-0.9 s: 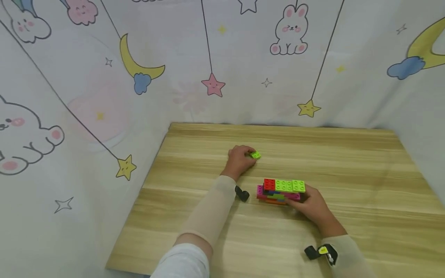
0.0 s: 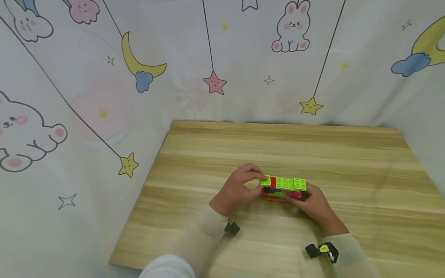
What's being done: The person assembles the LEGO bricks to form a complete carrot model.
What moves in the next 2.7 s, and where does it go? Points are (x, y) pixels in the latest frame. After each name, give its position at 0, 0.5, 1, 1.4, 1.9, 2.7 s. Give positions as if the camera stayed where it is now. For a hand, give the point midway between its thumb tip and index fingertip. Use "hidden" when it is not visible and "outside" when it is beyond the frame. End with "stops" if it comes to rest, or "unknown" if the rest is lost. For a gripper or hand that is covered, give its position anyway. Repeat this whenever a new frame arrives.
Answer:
small lime green LEGO plate: (266, 181) (265, 181) (265, 181) (266, 181) (265, 180) (264, 160)
multicolored LEGO carrot model: (282, 190) (283, 190) (283, 190) (282, 190) (282, 189) (278, 180)

